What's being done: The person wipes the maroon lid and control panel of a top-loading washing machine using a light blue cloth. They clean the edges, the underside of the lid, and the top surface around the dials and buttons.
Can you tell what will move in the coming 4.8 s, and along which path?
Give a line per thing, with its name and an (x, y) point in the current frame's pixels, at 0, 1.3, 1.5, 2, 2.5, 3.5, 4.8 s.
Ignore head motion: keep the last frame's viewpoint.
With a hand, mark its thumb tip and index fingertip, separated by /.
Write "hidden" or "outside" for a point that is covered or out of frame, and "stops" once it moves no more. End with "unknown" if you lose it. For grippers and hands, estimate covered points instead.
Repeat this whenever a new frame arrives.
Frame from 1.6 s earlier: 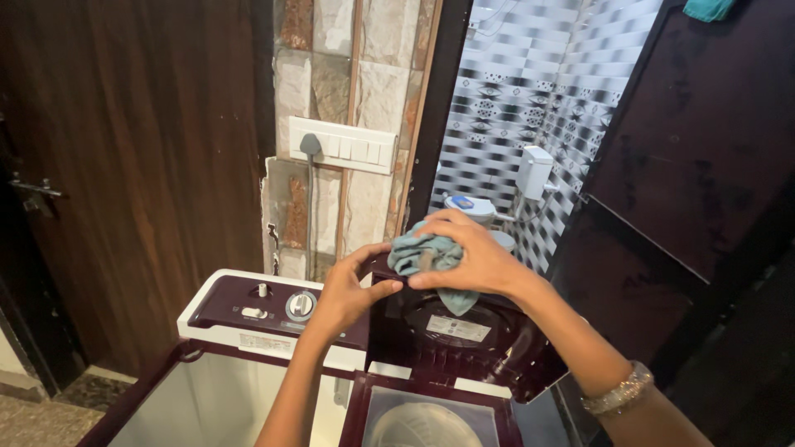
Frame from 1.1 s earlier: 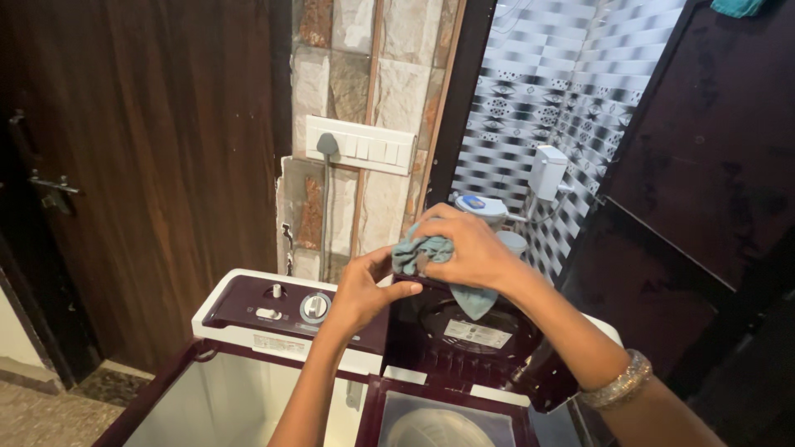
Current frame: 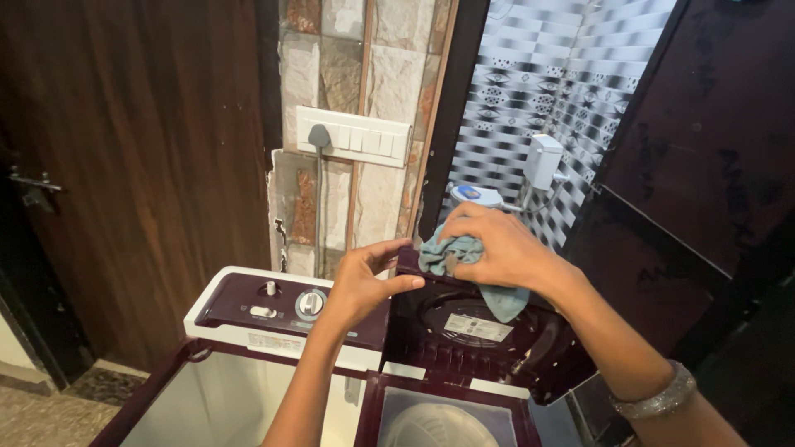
light blue cloth: (455, 255) (457, 256) (444, 254) (436, 251) (461, 249) (492, 255) (516, 259)
maroon washing machine lid: (481, 328) (479, 327) (484, 327) (491, 327) (498, 327) (503, 327) (505, 323)
left hand: (418, 284)/(410, 243) (416, 284)/(411, 243) (418, 284)/(411, 242) (417, 285)/(413, 246) (418, 284)/(409, 243) (446, 263)/(434, 248) (449, 244)/(433, 245)
right hand: (453, 268)/(441, 245) (457, 272)/(445, 245) (444, 270)/(436, 243) (437, 266)/(426, 240) (460, 273)/(440, 243) (498, 287)/(483, 262) (520, 288)/(507, 265)

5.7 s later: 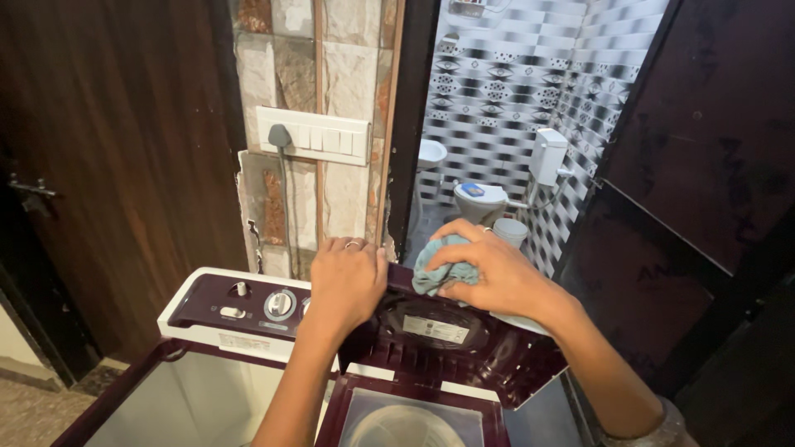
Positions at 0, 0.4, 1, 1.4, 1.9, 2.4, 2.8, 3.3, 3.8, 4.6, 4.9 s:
light blue cloth: (441, 267) (441, 266) (430, 261) (446, 267) (445, 266) (446, 269) (452, 272) (453, 275) (453, 274) (516, 293) (512, 295)
left hand: (382, 251)/(371, 258) (383, 251)/(374, 259) (383, 249)/(372, 257) (383, 250)/(374, 256) (384, 249)/(373, 260) (383, 250)/(372, 257) (382, 251)/(372, 259) (381, 251)/(371, 260) (387, 250)/(374, 246) (449, 265)/(433, 278) (466, 270)/(447, 282)
right hand: (444, 299)/(431, 274) (443, 296)/(430, 271) (428, 291)/(418, 267) (450, 298)/(438, 271) (448, 297)/(437, 272) (451, 301)/(438, 274) (451, 304)/(442, 277) (452, 306)/(444, 279) (452, 306)/(445, 279) (514, 326)/(506, 296) (511, 328)/(504, 295)

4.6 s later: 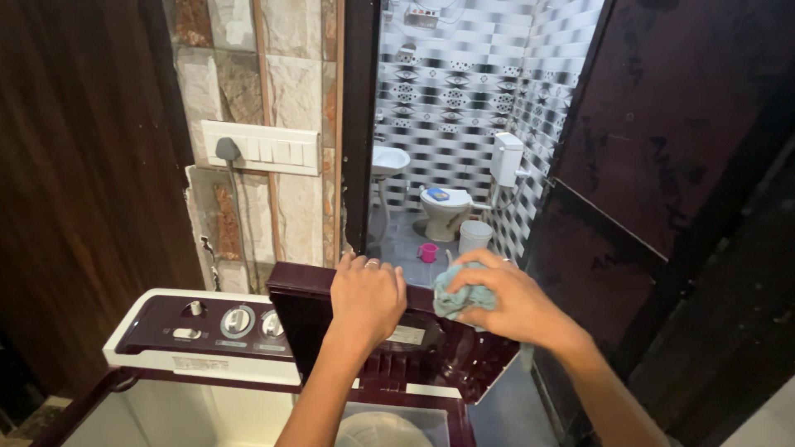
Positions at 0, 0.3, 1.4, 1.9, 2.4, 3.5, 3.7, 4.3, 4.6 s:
light blue cloth: (461, 292) (458, 293) (487, 307) (497, 308) (505, 311) (480, 301) (506, 313) (525, 318) (509, 315)
maroon washing machine lid: (389, 333) (387, 334) (395, 334) (400, 336) stops
left hand: (399, 268)/(385, 282) (416, 272)/(399, 285) (424, 272)/(408, 287) stops
right hand: (460, 323)/(452, 295) (458, 325)/(449, 294) (476, 327)/(468, 300) (490, 330)/(478, 301) (499, 332)/(488, 303) (473, 327)/(466, 300) (504, 339)/(492, 309) (519, 341)/(511, 310) (509, 342)/(499, 314)

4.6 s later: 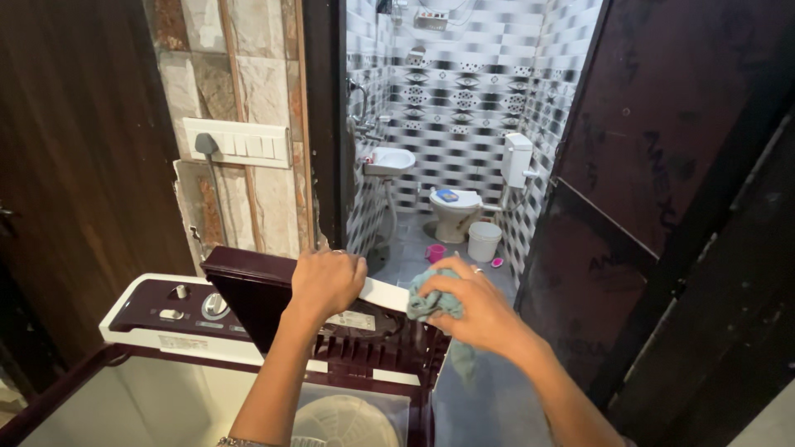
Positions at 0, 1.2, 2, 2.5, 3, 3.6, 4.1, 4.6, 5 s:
light blue cloth: (435, 299) (480, 275) (492, 296) (466, 304) (459, 309) (478, 324) stops
maroon washing machine lid: (337, 318) (321, 330) (321, 330) (341, 318) (342, 318) (346, 318) stops
left hand: (363, 261)/(349, 274) (444, 308)/(453, 301) (446, 340)/(475, 304) (426, 291)/(431, 270) (431, 265)/(425, 262) (429, 263)/(423, 263) stops
right hand: (434, 325)/(424, 298) (495, 273)/(504, 241) (485, 317)/(503, 279) (462, 324)/(467, 291) (446, 322)/(458, 294) (465, 323)/(468, 303) stops

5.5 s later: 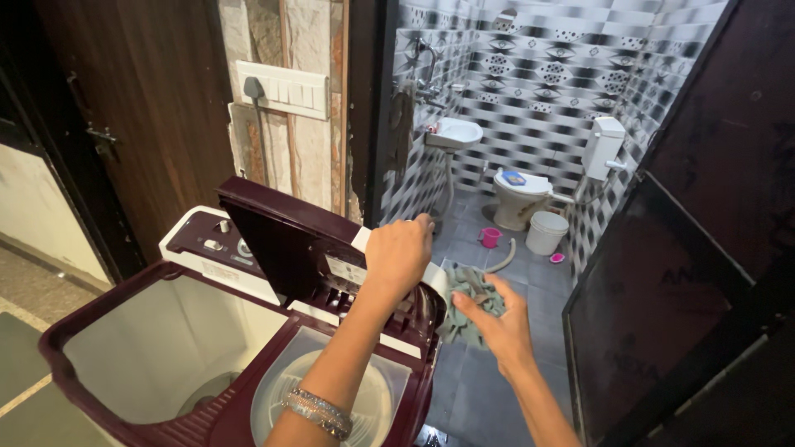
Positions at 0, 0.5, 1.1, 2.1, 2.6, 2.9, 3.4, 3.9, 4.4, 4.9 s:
light blue cloth: (471, 304) (469, 310) (466, 321) (458, 339) (456, 338) (453, 337) (450, 348) (451, 351) (450, 358) (448, 366)
right hand: (457, 299)/(470, 279) (459, 307)/(466, 289) (457, 320)/(465, 302) (450, 333)/(455, 320) (451, 331)/(456, 315) (448, 331)/(454, 319) (448, 340)/(452, 329) (448, 342)/(452, 332) (446, 349)/(451, 340) (447, 356)/(452, 343)

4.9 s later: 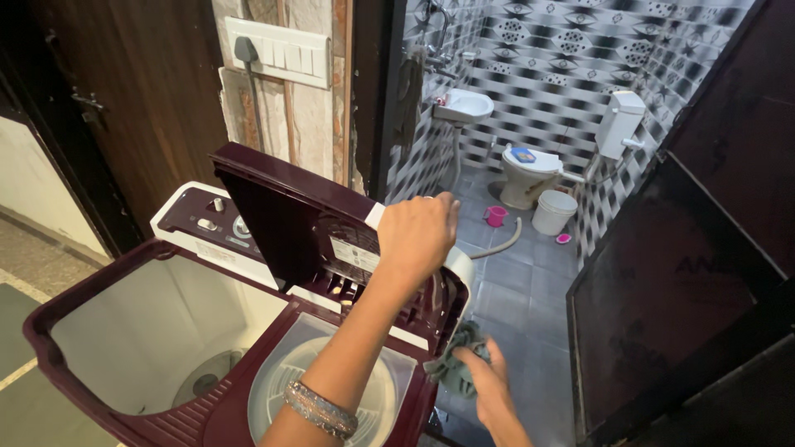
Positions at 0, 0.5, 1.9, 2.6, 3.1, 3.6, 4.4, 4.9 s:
light blue cloth: (458, 359) (459, 359) (503, 289) (379, 221) (121, 159) (137, 152) (198, 142) (192, 161)
maroon washing machine lid: (345, 246) (347, 247) (340, 248) (320, 263) (319, 271) (319, 271) (338, 244) (330, 245)
left hand: (457, 202)/(441, 215) (459, 202)/(442, 215) (459, 224)/(446, 228) (305, 200)/(286, 158) (120, 189)/(122, 119) (161, 162)/(141, 113) (209, 160)/(195, 123) (196, 162)/(202, 139)
right hand: (457, 349)/(463, 335) (460, 350)/(466, 337) (486, 292)/(508, 259) (373, 251)/(376, 201) (123, 203)/(128, 90) (124, 228)/(143, 87) (219, 142)/(235, 147) (229, 143)/(243, 149)

